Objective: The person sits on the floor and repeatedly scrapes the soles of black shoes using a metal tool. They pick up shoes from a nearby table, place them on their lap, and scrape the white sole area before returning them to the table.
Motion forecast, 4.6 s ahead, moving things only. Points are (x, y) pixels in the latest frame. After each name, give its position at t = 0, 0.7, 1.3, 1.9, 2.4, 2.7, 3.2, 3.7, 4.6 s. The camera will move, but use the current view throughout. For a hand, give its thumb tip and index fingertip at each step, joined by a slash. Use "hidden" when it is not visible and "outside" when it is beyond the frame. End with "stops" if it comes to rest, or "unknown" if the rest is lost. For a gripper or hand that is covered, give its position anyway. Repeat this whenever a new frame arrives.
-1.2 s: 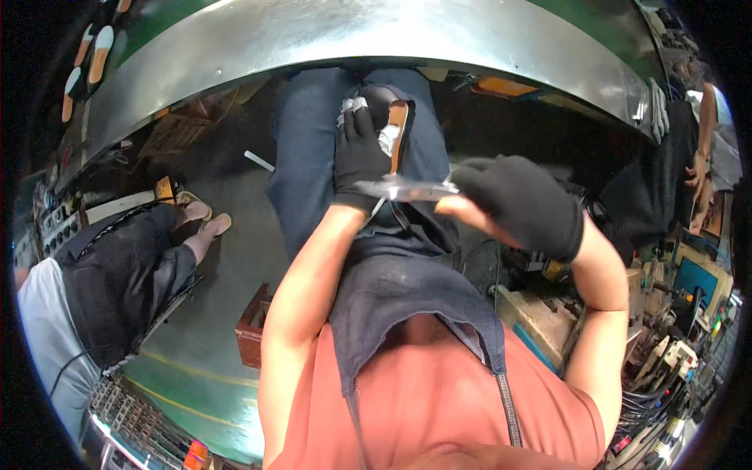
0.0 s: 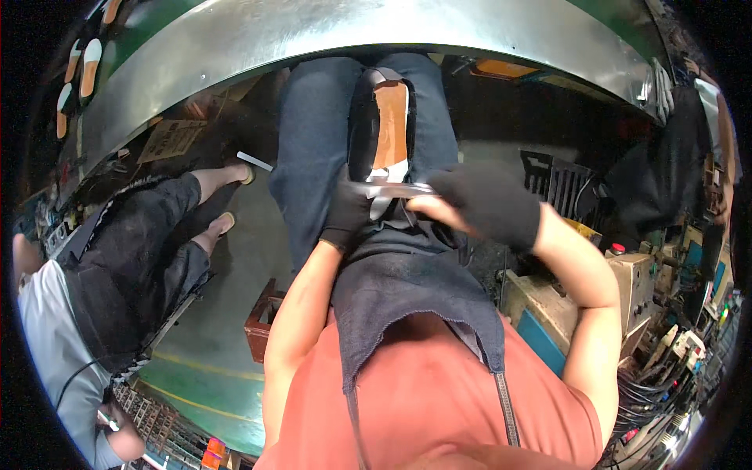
black shoe with white and tan sole: (385, 139) (394, 142) (387, 145) (381, 122) (384, 128) (388, 132) (380, 25) outside outside
metal lasting pliers: (402, 189) (387, 255) (473, 181) (414, 174) (398, 204) (406, 152) (430, 179) (417, 132) (411, 135)
left hand: (382, 186)/(370, 169) (399, 211)/(367, 169) (389, 162)/(355, 117) (381, 159)/(355, 134) (372, 139)/(371, 131) (393, 177)/(384, 142) (360, 14)/(382, 21) outside outside
right hand: (417, 211)/(434, 196) (405, 251)/(420, 228) (481, 207)/(478, 217) (428, 186)/(442, 182) (422, 220)/(438, 210) (426, 179)/(443, 166) (436, 186)/(419, 209) (426, 126)/(413, 162) (424, 133)/(407, 159)

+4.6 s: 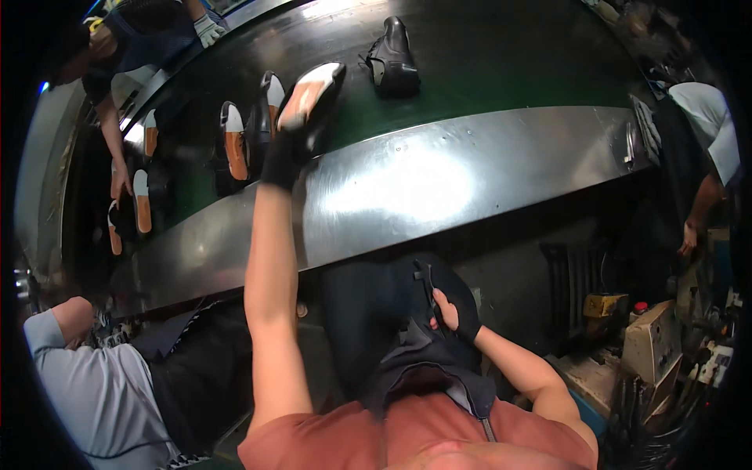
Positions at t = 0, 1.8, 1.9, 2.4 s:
black lace-up shoe on a last: (310, 103) (412, 381) (415, 382) (398, 359)
left hand: (308, 123)/(315, 117) (370, 378)/(381, 341) (369, 345)/(379, 329) (368, 336)/(388, 320)
right hand: (437, 289)/(427, 311) (435, 415)/(436, 397) (440, 418)/(443, 399) (419, 392)/(405, 376)

